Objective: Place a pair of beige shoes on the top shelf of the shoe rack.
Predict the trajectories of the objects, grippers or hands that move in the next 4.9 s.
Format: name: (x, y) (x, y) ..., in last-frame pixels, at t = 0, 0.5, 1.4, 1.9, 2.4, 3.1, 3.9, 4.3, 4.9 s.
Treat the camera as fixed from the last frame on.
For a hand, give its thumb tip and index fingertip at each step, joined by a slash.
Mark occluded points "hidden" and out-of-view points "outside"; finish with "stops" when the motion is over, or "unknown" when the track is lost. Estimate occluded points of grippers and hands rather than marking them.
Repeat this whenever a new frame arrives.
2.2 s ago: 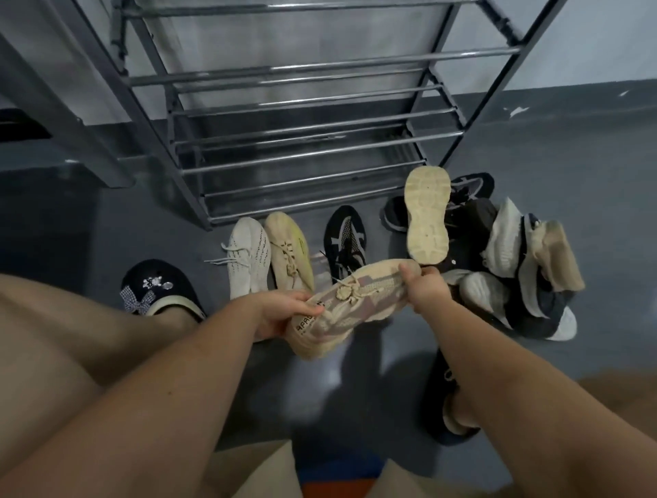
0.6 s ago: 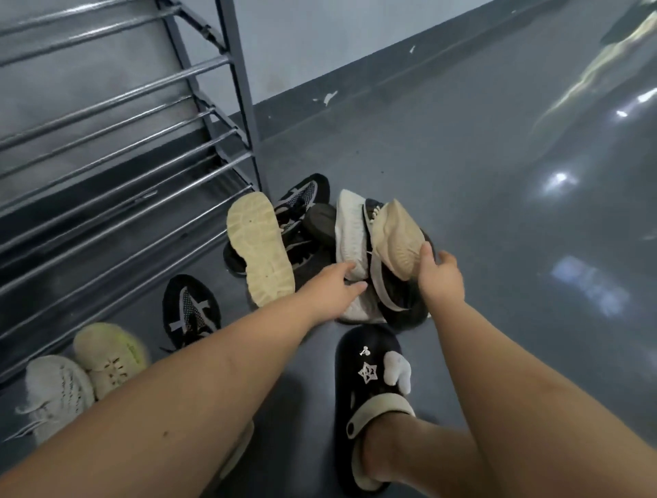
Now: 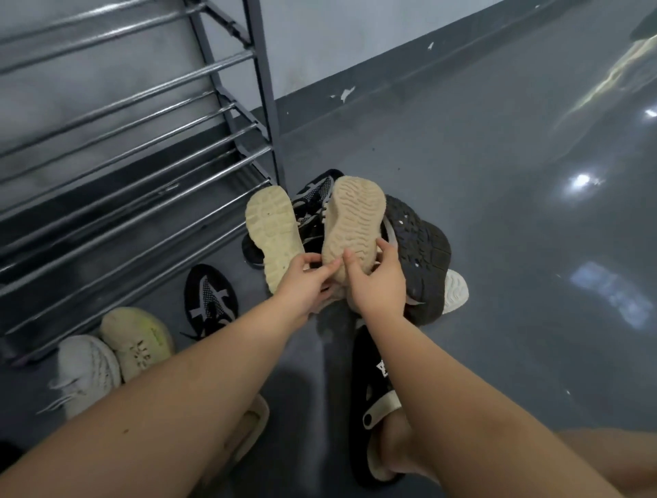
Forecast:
beige knit sneaker: (353, 228) (148, 316) (95, 374) (82, 406) (80, 406) (56, 400) (12, 256) outside outside
beige knit sneaker: (140, 344) (140, 344) (143, 358) (145, 365) (147, 368) (134, 346) (153, 194) outside outside
left hand: (340, 260)/(328, 257) (151, 377)/(130, 336) (105, 398)/(128, 382) (61, 433)/(83, 436) (57, 431)/(88, 434) (28, 417)/(83, 410) outside/(33, 262) unknown
right hand: (348, 247)/(376, 236) (139, 308)/(163, 331) (129, 392)/(144, 369) (142, 401)/(178, 389) (140, 425)/(187, 375) (137, 399)/(148, 376) (156, 274)/(182, 255) unknown

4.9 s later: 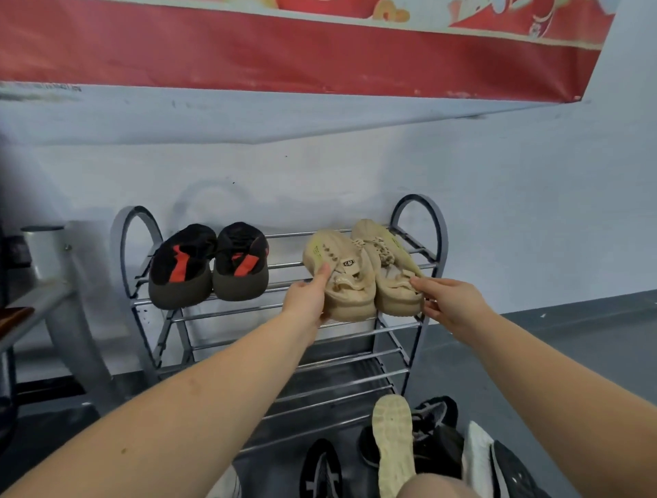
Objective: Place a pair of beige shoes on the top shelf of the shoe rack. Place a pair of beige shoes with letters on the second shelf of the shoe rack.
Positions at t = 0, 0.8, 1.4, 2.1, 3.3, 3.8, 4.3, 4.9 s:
beige lettered sneaker: (394, 444) (394, 444) (394, 444) (394, 444) (392, 447) (390, 448) (334, 463) (315, 482)
beige knit sneaker: (341, 274) (344, 248) stops
beige knit sneaker: (390, 267) (384, 243) (390, 251) stops
left hand: (330, 262)/(329, 280) (333, 234)/(314, 263) (340, 298)/(329, 265) (304, 455)/(297, 400) (364, 495)/(362, 473) (379, 480)/(370, 470) outside/(310, 469) outside
right hand: (408, 280)/(410, 280) (404, 237)/(403, 255) (360, 305)/(389, 268) (320, 476)/(331, 413) (395, 486)/(414, 452) (387, 456)/(406, 467) (324, 445)/(317, 473) outside

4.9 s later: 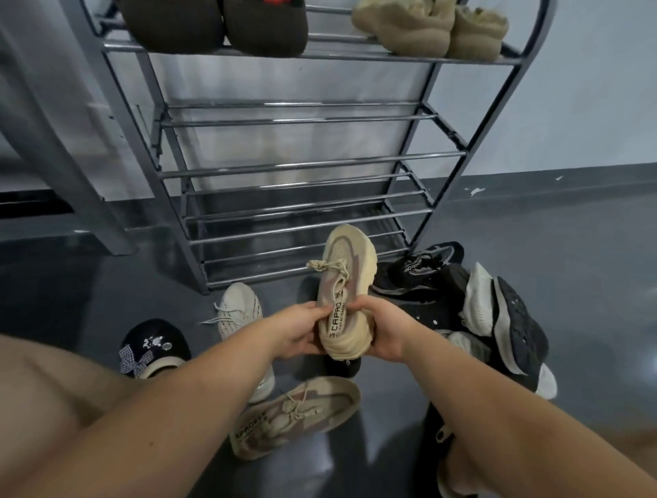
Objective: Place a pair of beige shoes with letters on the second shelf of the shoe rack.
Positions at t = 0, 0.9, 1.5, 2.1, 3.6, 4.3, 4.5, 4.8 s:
beige lettered sneaker: (295, 416) (300, 417) (319, 457) (284, 332) (271, 337) (294, 304) (307, 287) (301, 256)
beige lettered sneaker: (346, 292) (381, 404) (394, 406) (350, 337) (313, 333) (343, 302) (365, 286) (375, 254)
left hand: (334, 304)/(343, 309) (313, 394)/(297, 389) (336, 420)/(318, 410) (267, 315)/(267, 325) (284, 370)/(249, 354) (279, 324)/(279, 330) (294, 307)/(291, 316) (287, 281)/(284, 287)
right hand: (345, 309)/(328, 312) (377, 430)/(376, 433) (393, 433)/(388, 428) (356, 349)/(358, 352) (318, 369)/(332, 350) (359, 328)/(350, 317) (383, 316)/(373, 303) (398, 282)/(385, 271)

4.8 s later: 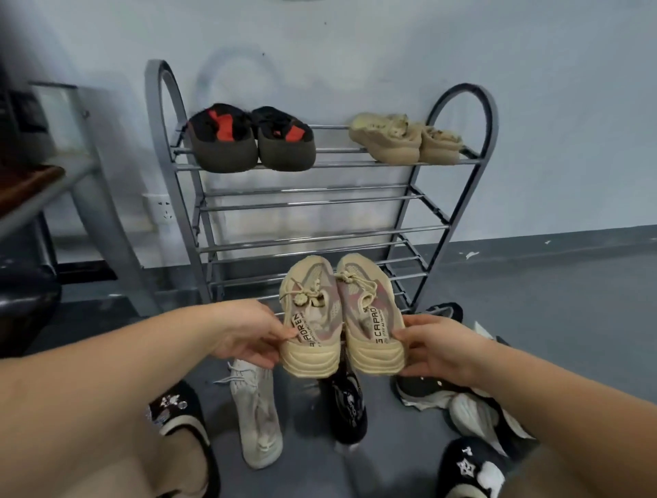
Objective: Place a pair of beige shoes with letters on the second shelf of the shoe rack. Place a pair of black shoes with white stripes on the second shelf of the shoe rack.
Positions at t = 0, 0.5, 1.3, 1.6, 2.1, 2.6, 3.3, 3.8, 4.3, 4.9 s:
beige lettered sneaker: (310, 316) (287, 270) (257, 219) (253, 220) (247, 213) stops
beige lettered sneaker: (370, 314) (345, 267) (300, 215) (292, 216) (289, 216) (287, 210) stops
black sneaker with green accents: (514, 382) (514, 382) (514, 382) (514, 382) (514, 382) (514, 382) (514, 382) (514, 382) (516, 380) (494, 299)
left hand: (298, 337)/(295, 342) (271, 296)/(271, 302) (243, 213)/(240, 223) (236, 207)/(233, 218) (240, 209)/(217, 216) (341, 294)/(331, 251) (424, 309)/(428, 272) (483, 368)/(481, 343) (511, 403)/(497, 386) (480, 318)/(472, 304)
right hand: (390, 338)/(379, 328) (363, 295)/(355, 283) (312, 215)/(310, 220) (302, 215)/(301, 218) (302, 217)/(312, 216) (335, 302)/(356, 262) (502, 311)/(504, 269) (511, 374)/(520, 350) (508, 385)/(533, 384) (477, 293)/(490, 305)

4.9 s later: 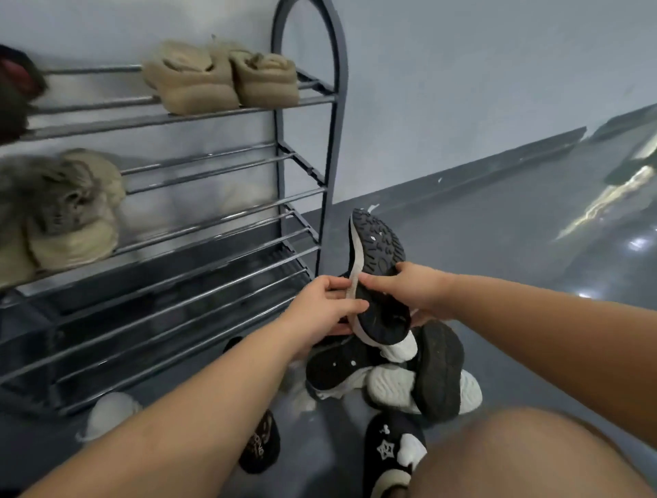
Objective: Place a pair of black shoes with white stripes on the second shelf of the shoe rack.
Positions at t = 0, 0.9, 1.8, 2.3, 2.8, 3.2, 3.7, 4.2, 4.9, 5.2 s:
black sneaker with green accents: (377, 277) (223, 437) (205, 445) (179, 451) (196, 460) stops
black sneaker with white stripes: (334, 296) (334, 296) (334, 296) (334, 296) (334, 296) (334, 296) (334, 296) (332, 295) (299, 317) (260, 383)
left hand: (364, 306)/(354, 287) (196, 425)/(180, 413) (192, 450)/(203, 464) (175, 474)/(173, 476) (208, 462)/(198, 413) (276, 421)/(271, 371) (296, 348)/(287, 316) (308, 319)/(295, 301) (277, 338)/(276, 332) (240, 418)/(246, 409)
right hand: (355, 276)/(377, 282) (219, 428)/(210, 449) (215, 470)/(213, 446) (207, 452)/(210, 441) (239, 457)/(248, 412) (311, 415)/(322, 367) (328, 340)/(335, 312) (320, 328)/(336, 314) (285, 324)/(310, 335) (244, 393)/(255, 391)

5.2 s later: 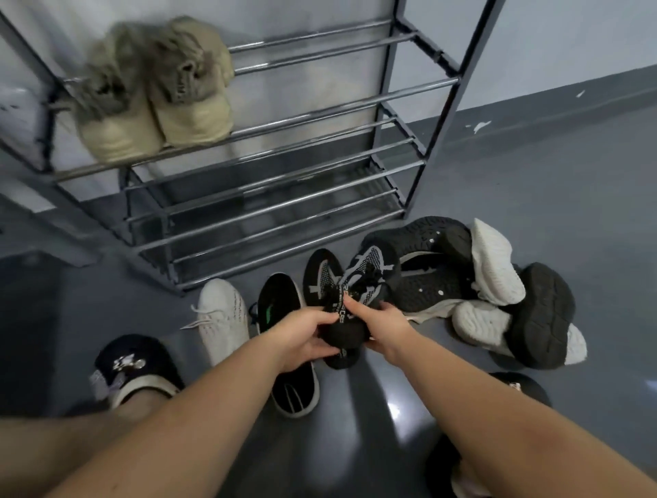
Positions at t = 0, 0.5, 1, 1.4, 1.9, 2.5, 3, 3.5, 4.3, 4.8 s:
black sneaker with white stripes: (324, 287) (324, 287) (328, 304) (333, 304) (335, 304) (310, 299) (238, 246) (279, 218) (314, 99) (313, 79)
black sneaker with white stripes: (359, 293) (349, 321) (382, 302) (378, 303) (381, 301) (374, 287) (328, 234) (374, 208) (391, 81) (375, 57)
left hand: (338, 320)/(344, 314) (336, 343)/(340, 343) (346, 341)/(328, 342) (356, 322)/(324, 334) (341, 323)/(342, 325) (313, 329)/(319, 336) (220, 283)/(231, 299) (267, 256)/(276, 275) (308, 89)/(315, 110) (310, 55)/(301, 107)
right hand: (343, 299)/(350, 299) (334, 341)/(349, 330) (379, 325)/(400, 305) (382, 332)/(401, 314) (388, 320)/(398, 313) (377, 306)/(381, 302) (330, 253)/(334, 262) (374, 222)/(376, 229) (398, 73)/(396, 84) (395, 40)/(388, 56)

